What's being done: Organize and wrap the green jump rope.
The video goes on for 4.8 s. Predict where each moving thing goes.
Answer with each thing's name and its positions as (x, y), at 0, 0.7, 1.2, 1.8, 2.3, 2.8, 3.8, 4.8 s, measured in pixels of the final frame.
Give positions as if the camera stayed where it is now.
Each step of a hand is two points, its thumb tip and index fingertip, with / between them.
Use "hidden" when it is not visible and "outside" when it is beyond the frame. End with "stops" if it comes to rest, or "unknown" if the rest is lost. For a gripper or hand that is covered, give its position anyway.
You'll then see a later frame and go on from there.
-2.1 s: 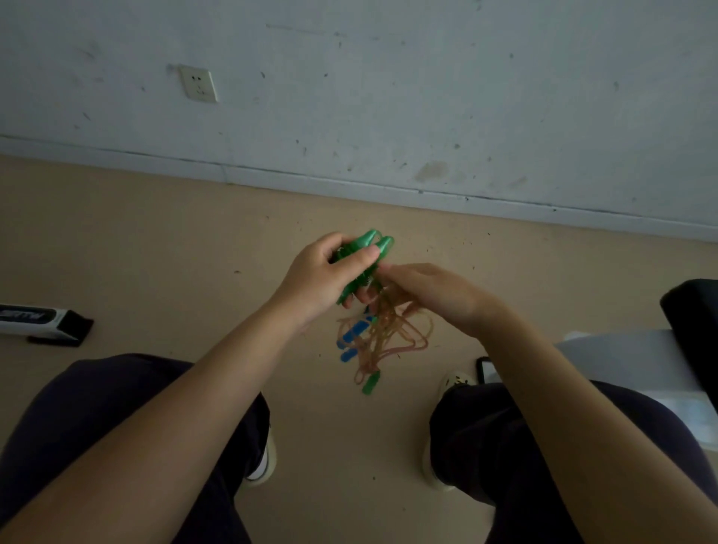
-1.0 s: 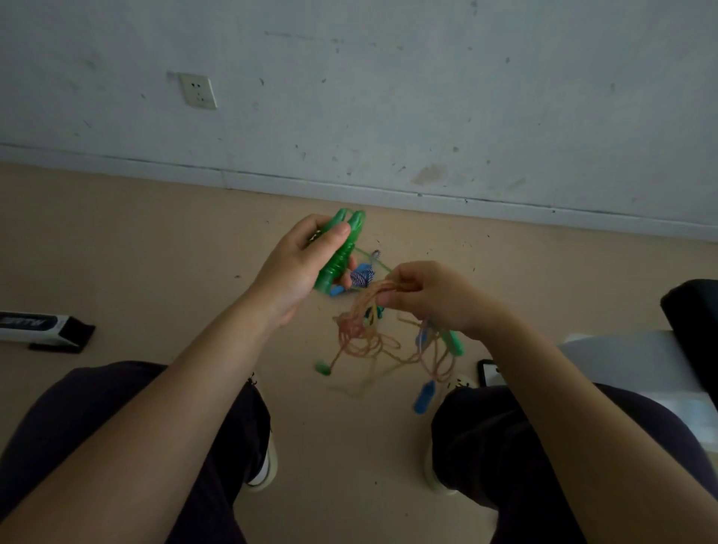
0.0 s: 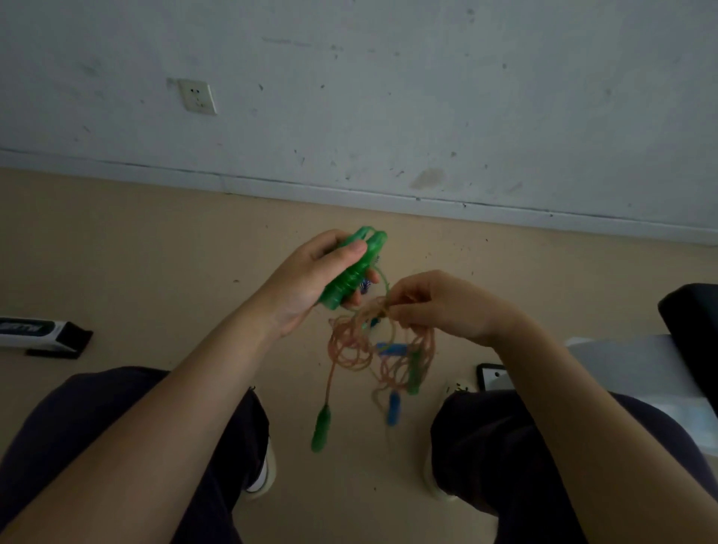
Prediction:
green jump rope: (353, 271) (350, 276) (347, 279) (352, 289) (358, 292) (340, 271) (352, 286) (360, 277)
tangled pink jump rope bunch with green and blue handles: (378, 342) (390, 330) (404, 352) (395, 347) (413, 345) (395, 342) stops
left hand: (363, 245)/(370, 252) (366, 256)/(375, 257) (362, 253)/(367, 264) (373, 265)/(370, 276) (380, 272)/(380, 281) (357, 247)/(356, 254) (370, 261)/(371, 270) (375, 276)/(369, 279)
right hand: (390, 311)/(385, 317) (388, 285)/(379, 288) (382, 285)/(392, 309) (381, 296)/(382, 300) (377, 307)/(390, 303) (374, 291)/(390, 294) (375, 299)/(395, 295) (384, 307)/(383, 314)

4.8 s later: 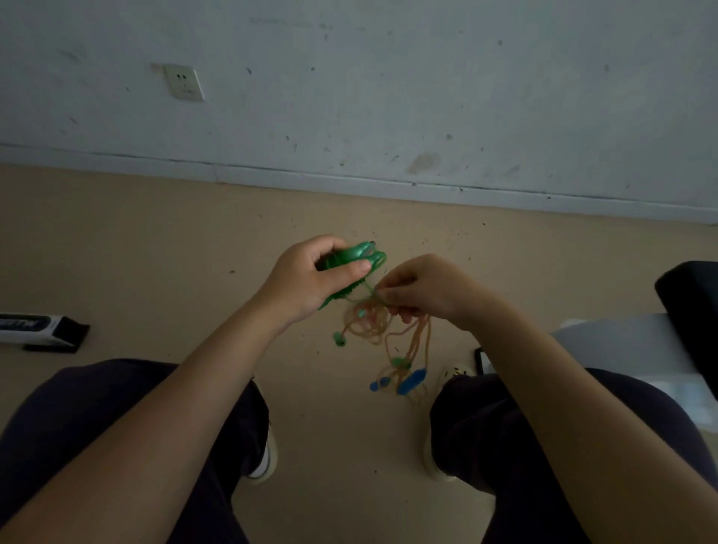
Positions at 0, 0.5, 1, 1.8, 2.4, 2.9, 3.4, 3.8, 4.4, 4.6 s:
green jump rope: (352, 262) (329, 254) (330, 262) (337, 267) (316, 257) (313, 259) (319, 267) (318, 264) (341, 276) (343, 273)
tangled pink jump rope bunch with green and blue handles: (390, 331) (389, 287) (390, 303) (397, 288) (375, 309) (375, 342) (404, 324) (403, 328) (375, 386) (375, 386)
left hand: (368, 261)/(361, 264) (347, 231)/(341, 232) (350, 237)/(346, 243) (353, 245)/(350, 243) (340, 243)/(335, 236) (334, 240)/(332, 234) (340, 248)/(338, 231) (342, 247)/(338, 231) (363, 258)/(367, 254) (361, 251)/(368, 245)
right hand: (379, 292)/(377, 300) (396, 246)/(394, 246) (383, 251)/(380, 252) (413, 226)/(405, 234) (395, 242)/(416, 245) (357, 294)/(362, 281) (398, 255)/(400, 258) (382, 268)/(395, 261) (365, 272)/(374, 234) (371, 275)/(360, 282)

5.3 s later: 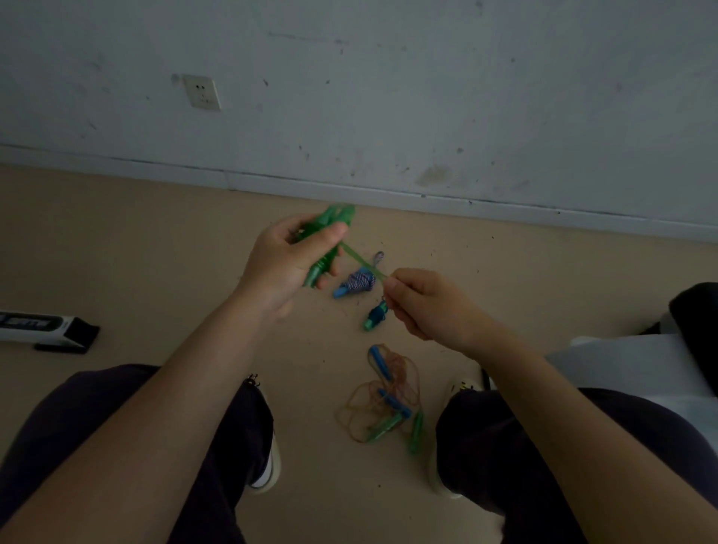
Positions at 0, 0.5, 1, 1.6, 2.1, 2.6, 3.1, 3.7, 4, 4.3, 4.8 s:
green jump rope: (326, 247) (343, 257) (394, 311) (375, 285) (354, 250) (368, 287) (370, 272) (367, 270) (373, 270) (371, 267) (364, 262)
left hand: (345, 229)/(340, 227) (357, 254)/(353, 262) (421, 340)/(408, 329) (397, 257)/(393, 262) (371, 258)/(364, 250) (398, 311)/(392, 293) (398, 285)/(390, 271) (399, 276)/(389, 276) (399, 279)/(385, 277) (393, 261)/(384, 265) (367, 245)/(378, 237)
right hand: (385, 277)/(395, 307) (401, 262)/(395, 281) (406, 254)/(397, 264) (380, 284)/(373, 292) (383, 274)/(384, 298) (383, 282)/(386, 294) (398, 261)/(395, 261) (385, 263)/(399, 252) (399, 254)/(403, 246) (409, 245)/(404, 231) (411, 247)/(407, 232)

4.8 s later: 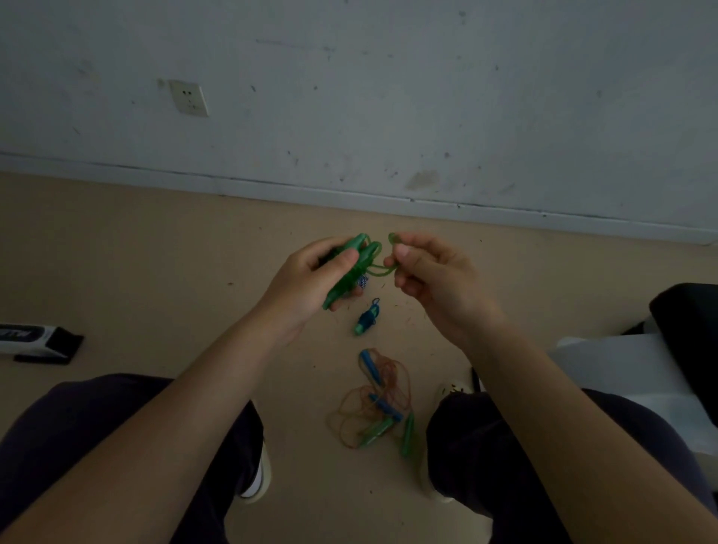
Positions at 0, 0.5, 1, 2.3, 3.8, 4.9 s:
green jump rope: (350, 268) (358, 267) (359, 271) (355, 279) (353, 286) (353, 306)
left hand: (353, 251)/(364, 242) (367, 258)/(375, 238) (372, 264)/(383, 243) (370, 264)/(381, 241) (372, 277)/(374, 272) (377, 290)/(375, 291)
right hand: (397, 252)/(392, 238) (387, 254)/(388, 244) (386, 258)/(391, 264) (382, 264)/(390, 264) (391, 265)/(362, 271) (388, 261)/(403, 273)

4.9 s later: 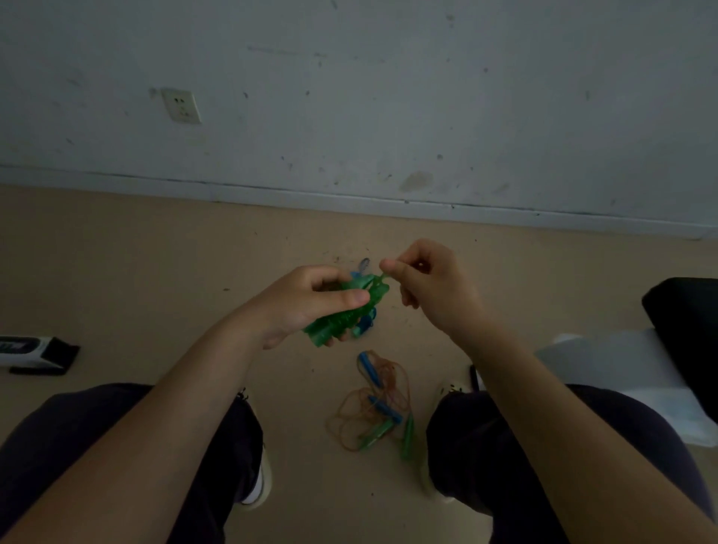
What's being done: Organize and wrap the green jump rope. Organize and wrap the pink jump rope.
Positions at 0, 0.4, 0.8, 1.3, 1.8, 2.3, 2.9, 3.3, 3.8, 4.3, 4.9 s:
green jump rope: (349, 308) (356, 304) (342, 278) (346, 322) (339, 311) stops
tangled pink jump rope bunch with green and blue handles: (375, 405) (375, 405) (375, 405) (375, 405) (375, 404) (354, 329) (347, 325) (355, 382) (342, 370) stops
left hand: (371, 292)/(369, 293) (372, 294)/(369, 294) (353, 266)/(340, 264) (349, 314)/(338, 315) (354, 361)/(350, 370) (360, 304)/(361, 306) (336, 214)/(337, 225) (348, 280)/(348, 275) (354, 292)/(354, 299) (342, 297)/(350, 291) (343, 303)/(352, 289)
right hand: (382, 262)/(397, 275) (392, 253)/(407, 270) (370, 248)/(383, 259) (363, 306)/(369, 312) (372, 356)/(391, 361) (362, 305)/(361, 309) (411, 205)/(405, 219) (355, 305)/(360, 292) (355, 303)/(376, 276) (354, 304)/(359, 283) (351, 312)/(360, 294)

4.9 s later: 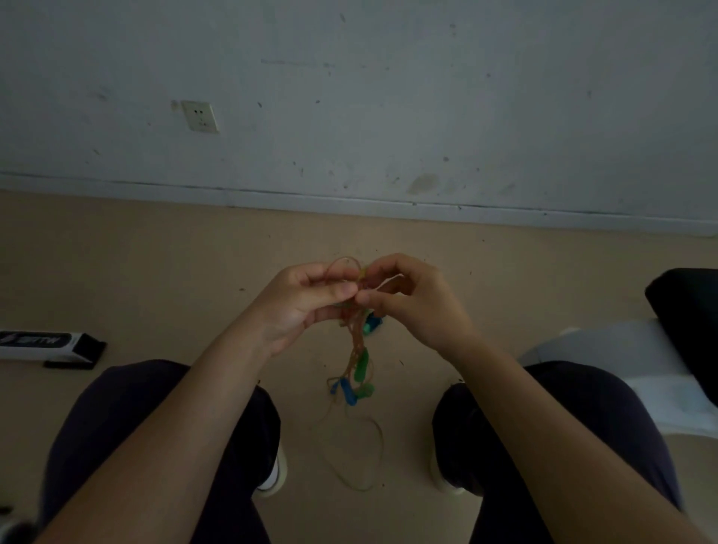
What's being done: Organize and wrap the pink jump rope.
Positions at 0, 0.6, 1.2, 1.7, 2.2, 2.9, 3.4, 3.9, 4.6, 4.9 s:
tangled pink jump rope bunch with green and blue handles: (356, 348) (353, 351) (362, 344) (349, 324) (375, 337) (372, 330) (372, 320) (368, 337) (380, 338) (374, 346)
left hand: (353, 287)/(361, 276) (347, 282)/(349, 268) (373, 305)/(366, 292) (326, 256)/(335, 258) (343, 280)/(322, 224) (322, 263)/(326, 274) (334, 253)/(344, 266) (346, 272)/(344, 278) (343, 265)/(327, 240) (374, 304)/(372, 311)
right hand: (360, 296)/(368, 280) (380, 276)/(378, 285) (394, 262)/(388, 268) (350, 310)/(354, 313) (365, 297)/(368, 312) (389, 270)/(388, 292) (371, 279)/(392, 277) (380, 280)/(380, 287) (400, 267)/(391, 280) (393, 274)/(387, 268)

